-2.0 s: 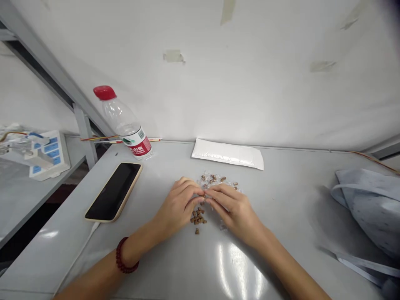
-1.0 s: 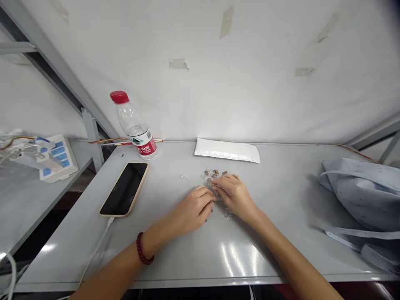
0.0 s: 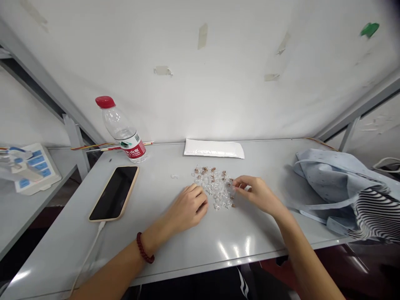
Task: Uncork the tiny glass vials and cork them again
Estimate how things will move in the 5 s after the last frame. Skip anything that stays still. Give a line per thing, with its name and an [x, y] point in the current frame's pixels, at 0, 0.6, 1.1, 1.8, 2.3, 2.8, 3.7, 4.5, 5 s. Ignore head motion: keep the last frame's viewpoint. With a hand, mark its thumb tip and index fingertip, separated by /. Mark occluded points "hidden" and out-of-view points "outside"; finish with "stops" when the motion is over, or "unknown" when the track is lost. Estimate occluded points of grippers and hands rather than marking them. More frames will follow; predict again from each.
tiny glass vial: [232, 197] [231, 202] [198, 198] hidden hidden hidden hidden hidden hidden
tiny glass vial: hidden hidden hidden hidden hidden [230, 199] [233, 190] hidden hidden
left hand: [206, 201]/[206, 208] [199, 196]/[200, 203] [190, 180]/[196, 182] [208, 199]/[216, 202] [211, 209]/[213, 211] [204, 208]/[211, 213] [199, 198]/[207, 195] [211, 211]/[214, 208] [204, 204]/[206, 209]
right hand: [235, 187]/[231, 189] [236, 207]/[231, 209] [200, 197]/[198, 197] [237, 195]/[227, 191] [234, 200]/[230, 201] [234, 202]/[234, 205] [234, 191]/[232, 193] [231, 190]/[223, 189] [226, 189]/[226, 188]

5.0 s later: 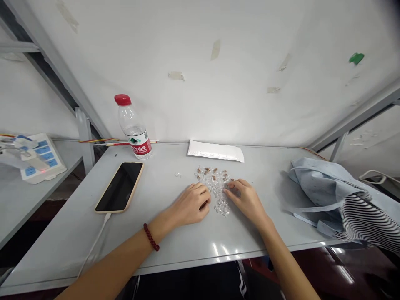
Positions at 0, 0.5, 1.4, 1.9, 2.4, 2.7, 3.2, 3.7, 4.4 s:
tiny glass vial: hidden [225, 184] [205, 185] [211, 183] hidden hidden hidden hidden hidden
tiny glass vial: hidden hidden hidden hidden hidden [214, 177] [196, 178] [193, 174] hidden
left hand: [207, 202]/[208, 207] [205, 201]/[208, 206] [202, 180]/[201, 191] [195, 197]/[204, 195] [202, 202]/[210, 205] [197, 191]/[205, 195] [189, 181]/[196, 182] [191, 174]/[195, 177] [192, 189]/[200, 189]
right hand: [227, 189]/[226, 188] [232, 191]/[226, 187] [210, 185]/[206, 188] [214, 185]/[211, 183] [212, 187]/[208, 190] [217, 177]/[213, 179] [200, 176]/[200, 180] [199, 178]/[192, 174] [203, 183]/[198, 183]

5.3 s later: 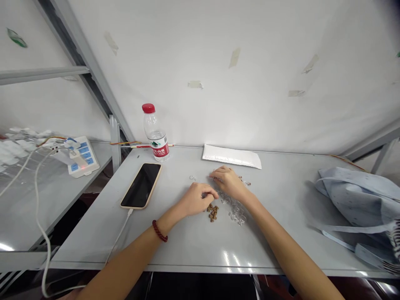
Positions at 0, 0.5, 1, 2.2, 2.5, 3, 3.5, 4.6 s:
tiny glass vial: hidden hidden hidden [215, 173] [214, 173] [210, 181] [217, 177] hidden
left hand: [209, 195]/[218, 200] [210, 184]/[213, 180] [214, 185]/[213, 189] [216, 199]/[222, 208] [206, 185]/[212, 190] [212, 180]/[211, 191] [209, 189]/[209, 192] [210, 190]/[215, 195]
right hand: [216, 178]/[209, 178] [214, 177]/[210, 175] [211, 179]/[213, 178] [220, 174]/[216, 174] [218, 178]/[212, 173] [211, 183]/[206, 176] [221, 181]/[214, 176] [224, 180]/[221, 179]

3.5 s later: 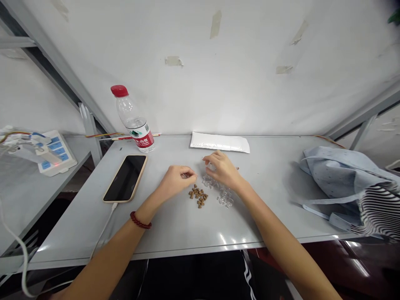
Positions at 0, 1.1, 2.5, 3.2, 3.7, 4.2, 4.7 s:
tiny glass vial: hidden [208, 164] [199, 169] hidden hidden hidden hidden
left hand: [196, 177]/[196, 180] [197, 177]/[203, 182] [196, 171]/[196, 180] [193, 185]/[204, 187] [192, 176]/[201, 175] [199, 174]/[198, 182] [196, 184]/[198, 189]
right hand: [209, 167]/[201, 164] [212, 166]/[210, 166] [205, 171]/[198, 171] [210, 165]/[207, 168] [208, 172]/[204, 170] [203, 175]/[200, 173] [211, 168]/[206, 168]

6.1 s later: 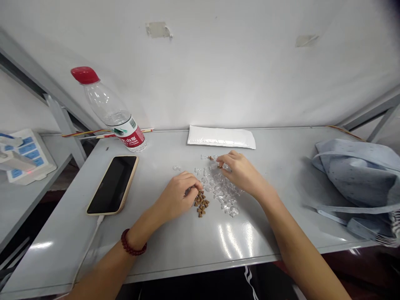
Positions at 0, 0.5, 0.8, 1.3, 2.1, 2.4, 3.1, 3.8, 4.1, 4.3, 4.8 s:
tiny glass vial: [220, 165] [200, 176] [200, 178] [212, 168] hidden hidden hidden hidden hidden hidden hidden
tiny glass vial: hidden hidden hidden hidden hidden [220, 165] [200, 181] hidden hidden hidden hidden
tiny glass vial: [211, 157] [211, 157] [211, 157] [211, 157] [211, 157] [211, 157] [211, 157] [211, 157] [211, 157] [212, 158] [201, 175]
small brown cork: hidden hidden [197, 178] [183, 196] hidden hidden hidden hidden hidden hidden hidden
left hand: [193, 187]/[203, 194] [202, 178]/[201, 185] [200, 179]/[198, 189] [186, 183]/[186, 190] [188, 197]/[195, 192] [190, 184]/[193, 184] [200, 182]/[195, 193] [185, 190]/[201, 192] [185, 189]/[201, 193] [187, 186]/[199, 189] [197, 178]/[198, 184]
right hand: [225, 167]/[216, 167] [209, 176]/[198, 179] [206, 179]/[199, 182] [218, 170]/[212, 170] [230, 166]/[220, 163] [226, 167]/[219, 168] [204, 182]/[201, 186] [223, 171]/[216, 169] [225, 162]/[220, 160] [218, 161]/[212, 158] [205, 177]/[200, 175]

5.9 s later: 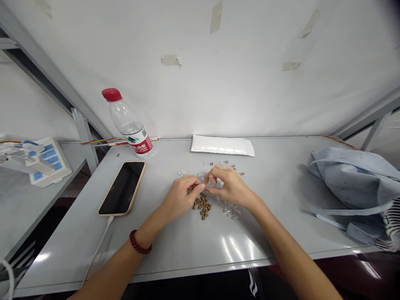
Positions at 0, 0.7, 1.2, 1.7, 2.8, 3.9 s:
tiny glass vial: [205, 185] [216, 181] hidden hidden hidden hidden
tiny glass vial: [211, 163] [211, 163] [211, 163] [211, 167] [203, 178] hidden
small brown cork: [212, 163] [212, 163] [212, 162] [213, 166] [192, 182] hidden
left hand: [204, 184]/[199, 194] [200, 189]/[199, 196] [203, 184]/[203, 198] [198, 178]/[196, 190] [193, 184]/[194, 188] [198, 190]/[202, 189]
right hand: [210, 187]/[217, 187] [219, 182]/[218, 179] [215, 165]/[210, 162] [217, 170]/[212, 167] [208, 181]/[202, 179] [239, 177]/[242, 183]

